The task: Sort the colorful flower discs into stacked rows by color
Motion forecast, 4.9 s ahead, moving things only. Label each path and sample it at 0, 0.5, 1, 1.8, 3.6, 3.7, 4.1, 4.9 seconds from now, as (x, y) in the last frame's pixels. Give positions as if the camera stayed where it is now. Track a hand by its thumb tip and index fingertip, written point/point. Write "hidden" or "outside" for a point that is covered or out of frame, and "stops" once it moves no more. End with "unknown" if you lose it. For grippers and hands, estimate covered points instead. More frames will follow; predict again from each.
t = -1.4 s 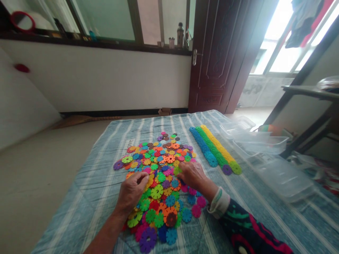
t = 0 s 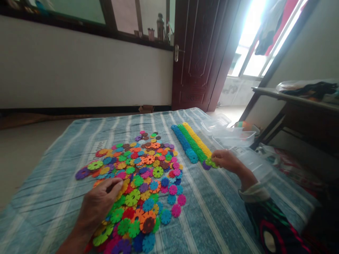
lime green flower disc: (210, 162) (215, 162) (216, 162) (214, 164) (214, 162) (214, 163) (214, 164) (214, 169)
right hand: (214, 160)/(213, 163) (220, 161)/(218, 163) (217, 168)/(217, 160) (216, 165)/(215, 160) (219, 162)/(219, 166) (218, 162)/(218, 165) (217, 161)/(216, 163) (191, 192)/(189, 188)

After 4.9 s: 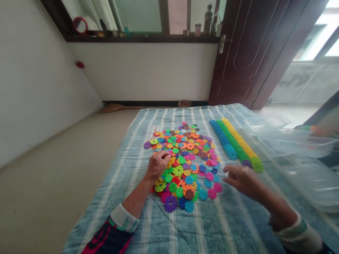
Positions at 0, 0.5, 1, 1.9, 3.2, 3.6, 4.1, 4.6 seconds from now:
lime green flower disc: hidden hidden hidden hidden (230, 146) (255, 159) stops
large purple flower disc: (171, 204) (171, 204) (170, 185) (164, 154) (157, 146) (159, 146) stops
pile of colorful flower discs: (184, 164) (182, 162) (181, 155) (181, 151) (181, 145) stops
left hand: (169, 155)/(170, 157) (168, 205)/(168, 169) (176, 190)/(174, 166) (166, 154)/(169, 151) (160, 146)/(160, 143) (162, 146)/(162, 144) stops
right hand: (225, 178)/(223, 175) (190, 221)/(181, 191) (180, 200)/(174, 177) (185, 168)/(188, 169) (233, 145)/(231, 149) (262, 159)/(258, 162) (256, 165)/(256, 155) (252, 164)/(253, 159)

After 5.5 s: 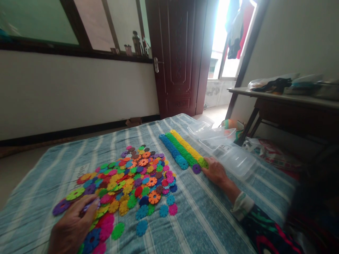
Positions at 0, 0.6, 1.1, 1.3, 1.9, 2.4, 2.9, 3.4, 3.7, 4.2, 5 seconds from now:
large purple flower disc: (91, 205) (92, 204) (92, 205) (92, 205) (92, 204) (93, 204) (93, 205) (92, 206) (92, 206) (92, 207) (81, 217)
left hand: (96, 202)/(97, 199) (96, 202)/(97, 199) (97, 203)/(97, 199) (96, 202)/(97, 199) (97, 202)/(97, 199) (98, 203)/(98, 199) (98, 203)/(98, 200) (98, 204)/(98, 200) (98, 204)/(98, 200) (99, 204)/(100, 201) (89, 212)/(95, 204)
right hand: (204, 168)/(203, 162) (203, 167)/(202, 160) (203, 166)/(201, 159) (202, 166)/(201, 160) (202, 166)/(200, 158) (207, 167)/(203, 158) (194, 174)/(195, 171) (196, 173)/(196, 172) (197, 172)/(197, 173) (196, 172)/(197, 173) (169, 199)/(172, 203)

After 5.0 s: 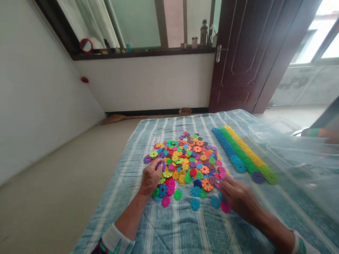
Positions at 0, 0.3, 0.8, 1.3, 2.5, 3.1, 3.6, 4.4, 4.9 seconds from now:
large purple flower disc: (160, 165) (159, 165) (196, 184) (211, 189) (256, 173) (259, 178) stops
left hand: (161, 164)/(164, 161) (158, 162)/(160, 158) (191, 183)/(192, 169) (199, 190)/(197, 173) (200, 195)/(202, 181) (194, 189)/(198, 180) (187, 186)/(189, 178) (193, 189)/(197, 187) (202, 172)/(206, 171)
right hand: (221, 186)/(221, 191) (205, 185)/(206, 192) (200, 189)/(197, 184) (212, 189)/(209, 191) (252, 175)/(252, 175) (221, 178)/(224, 182) (204, 188)/(205, 193) (206, 188)/(207, 194) (209, 184)/(210, 190)

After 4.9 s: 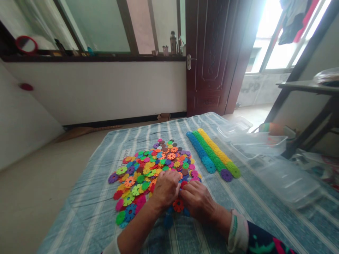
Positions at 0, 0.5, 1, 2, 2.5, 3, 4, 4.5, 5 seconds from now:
pile of colorful flower discs: (154, 179) (154, 181) (158, 182) (160, 188) (158, 187) (158, 187) (160, 185) (157, 181) (158, 182)
left hand: (176, 183)/(180, 182) (178, 188)/(179, 193) (165, 176)/(158, 169) (151, 174)/(143, 169) (156, 184)/(154, 176) (147, 183)/(145, 179) (138, 174)/(139, 174) (151, 166)/(153, 164) (154, 166)/(154, 161)
right hand: (181, 196)/(183, 202) (183, 196)/(184, 203) (182, 199)/(178, 196) (184, 200)/(180, 201) (185, 200)/(181, 201) (185, 200)/(181, 202) (184, 195)/(185, 203) stops

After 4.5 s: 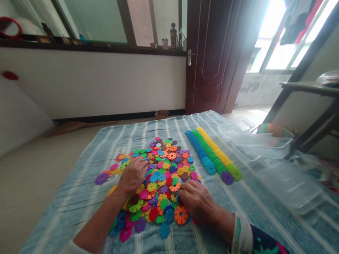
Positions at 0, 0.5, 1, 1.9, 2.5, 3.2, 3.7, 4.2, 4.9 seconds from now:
left hand: (146, 166)/(149, 164) (150, 166)/(150, 160) (157, 170)/(154, 167) (153, 173)/(155, 168) (160, 195)/(164, 189) (159, 184)/(161, 184) (161, 183)/(160, 183) (159, 177)/(158, 182) (179, 188)/(181, 189)
right hand: (180, 196)/(183, 203) (181, 197)/(182, 205) (181, 198)/(182, 206) (180, 198)/(182, 205) (182, 201)/(183, 209) (181, 201)/(181, 208) (180, 199)/(182, 206) (179, 197)/(181, 202) (192, 181)/(191, 186)

